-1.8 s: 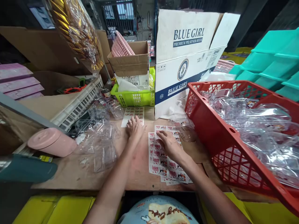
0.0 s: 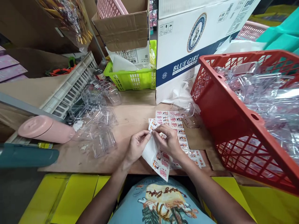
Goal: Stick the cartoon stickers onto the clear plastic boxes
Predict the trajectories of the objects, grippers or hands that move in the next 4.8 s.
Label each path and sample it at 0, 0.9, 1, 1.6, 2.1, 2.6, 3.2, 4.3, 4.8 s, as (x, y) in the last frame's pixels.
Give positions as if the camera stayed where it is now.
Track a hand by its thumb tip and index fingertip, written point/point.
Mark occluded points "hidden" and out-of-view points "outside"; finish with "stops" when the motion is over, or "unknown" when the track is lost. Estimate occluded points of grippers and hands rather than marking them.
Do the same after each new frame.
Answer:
partly used cartoon sticker sheet: (157, 154) (132, 133) stops
clear plastic box: hidden hidden hidden (107, 120) (137, 124) (151, 128) (151, 130) (153, 132) (156, 132)
cartoon sticker: (153, 129) (158, 125) (163, 117) (103, 94) (124, 93) (153, 129) (152, 131) (155, 133) (158, 133)
left hand: (152, 136)/(154, 133) (151, 132)/(150, 123) (134, 136)/(128, 122) (108, 128)/(109, 119) (138, 120)/(143, 124) (156, 135)/(154, 129) (155, 137)/(156, 131) (150, 129)/(155, 130) (153, 134)/(157, 130)
right hand: (153, 132)/(154, 135) (165, 127)/(165, 126) (163, 123)/(163, 122) (113, 125)/(103, 94) (140, 137)/(131, 103) (165, 138)/(160, 133) (161, 138)/(157, 133) (160, 135)/(157, 135) (159, 134)/(163, 138)

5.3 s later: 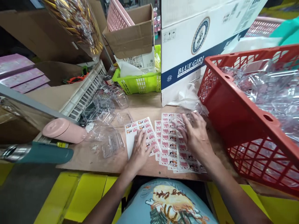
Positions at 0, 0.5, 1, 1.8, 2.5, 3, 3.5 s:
partly used cartoon sticker sheet: (142, 138) (153, 154) (152, 155) (149, 156) (147, 158) (150, 156) (154, 160)
left hand: (156, 146)/(152, 132) (153, 151)/(153, 140) (145, 141)/(144, 139) (141, 138)/(142, 138) (141, 137)/(140, 136) (145, 139)/(145, 138) (147, 138)/(149, 135)
right hand: (176, 129)/(177, 116) (149, 134)/(149, 128) (147, 134)/(145, 121) (145, 134)/(143, 120) (145, 137)/(140, 124) (154, 128)/(151, 119) (149, 137)/(150, 135)

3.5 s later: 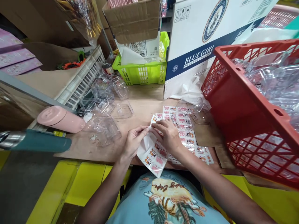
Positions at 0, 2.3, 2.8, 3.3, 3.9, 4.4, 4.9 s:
partly used cartoon sticker sheet: (154, 151) (132, 141) stops
clear plastic box: (123, 111) (123, 111) (123, 102) (147, 111) (157, 121) stops
cartoon sticker: (154, 124) (154, 118) (166, 118) (175, 116) (161, 123) stops
left hand: (149, 130)/(150, 127) (142, 118)/(162, 111) (136, 100)/(134, 106) (145, 106)/(149, 105) (162, 128)/(164, 122) stops
right hand: (151, 129)/(151, 127) (194, 160)/(189, 130) (171, 121)/(171, 125) (181, 117)/(178, 118) (168, 127)/(168, 130) (167, 127)/(167, 130) (165, 126)/(165, 130)

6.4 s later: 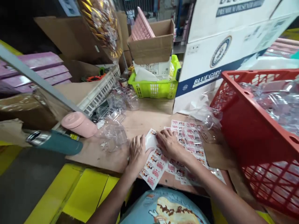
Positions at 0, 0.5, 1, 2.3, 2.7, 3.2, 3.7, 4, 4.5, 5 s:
partly used cartoon sticker sheet: (152, 161) (154, 158) (158, 160) (164, 161) (164, 161) (165, 160) (165, 162) (165, 160) (161, 159) (161, 159)
cartoon sticker: hidden (163, 132) (163, 132) (166, 132) (167, 131) (169, 131) (167, 133) (180, 123) (168, 133) (168, 129)
left hand: (152, 147)/(151, 139) (156, 139)/(157, 138) (159, 135)/(161, 139) (162, 138)/(162, 136) (163, 138)/(163, 136) (162, 137)/(162, 136) (162, 138)/(162, 137) (160, 138)/(159, 136) (163, 131)/(166, 130) (126, 146)/(108, 135)
right hand: (158, 142)/(156, 132) (163, 130)/(167, 139) (161, 135)/(159, 134) (171, 129)/(169, 134) (170, 129)/(167, 133) (168, 131)/(168, 134) (170, 132)/(171, 131) (186, 122)/(184, 126) (176, 144)/(173, 135) (172, 136)/(171, 130)

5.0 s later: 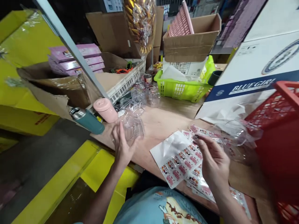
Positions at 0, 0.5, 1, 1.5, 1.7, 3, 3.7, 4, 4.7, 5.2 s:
partly used cartoon sticker sheet: (177, 157) (177, 157) (177, 157) (177, 157) (177, 157) (177, 157) (179, 159) (181, 162) (176, 152) (175, 153)
clear plastic box: (132, 129) (157, 126) (176, 127) (182, 138) (184, 139) (184, 136) hidden hidden hidden hidden
cartoon sticker: (193, 134) (180, 108) (191, 101) (185, 139) (186, 142) (185, 139) hidden hidden hidden hidden
cartoon sticker: hidden hidden hidden hidden hidden hidden hidden (184, 138) (203, 130) (191, 136)
left hand: (144, 139)/(131, 124) (155, 117)/(157, 122) (169, 126)/(174, 126) (183, 143)/(182, 136) (184, 145)/(184, 139) (185, 140)/(186, 139) (176, 146)/(174, 139) (180, 138)/(177, 139) (170, 136)/(170, 132) (188, 138)/(189, 133)
right hand: (197, 142)/(196, 135) (169, 135)/(182, 113) (174, 136)/(187, 110) (203, 161)/(191, 147) (201, 160)/(191, 148) (195, 154)/(210, 138) (191, 145)/(190, 133) (189, 140)/(187, 132) (203, 134)/(201, 138) (202, 140)/(198, 142)

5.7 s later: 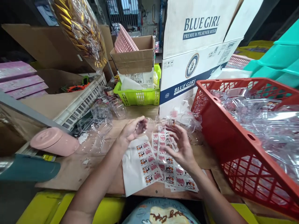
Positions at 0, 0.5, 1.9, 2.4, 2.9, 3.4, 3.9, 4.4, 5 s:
partly used cartoon sticker sheet: (141, 164) (141, 164) (141, 164) (141, 164) (141, 164) (144, 169) (146, 156) (149, 163) (127, 158)
clear plastic box: (144, 126) (150, 138) (152, 143) (154, 147) (169, 125) (159, 126) stops
cartoon sticker: (166, 125) (163, 122) (154, 145) (155, 148) (169, 126) (158, 127) stops
cartoon sticker: hidden hidden hidden hidden hidden (142, 148) (147, 141) (149, 143) (152, 141)
left hand: (148, 119)/(149, 124) (145, 139)/(152, 138) (144, 141)/(149, 142) (143, 140)/(150, 139) (148, 138)/(149, 136) (140, 147)/(139, 142) (140, 149)/(140, 148) (141, 151)/(141, 146) (149, 143)/(153, 140)
right hand: (162, 147)/(170, 128) (162, 140)/(166, 125) (158, 148)/(163, 155) (164, 146)/(168, 149) (174, 132)/(180, 116) (146, 144)/(147, 142) (148, 148)/(146, 146) (152, 142)/(150, 147) (157, 144)/(155, 139)

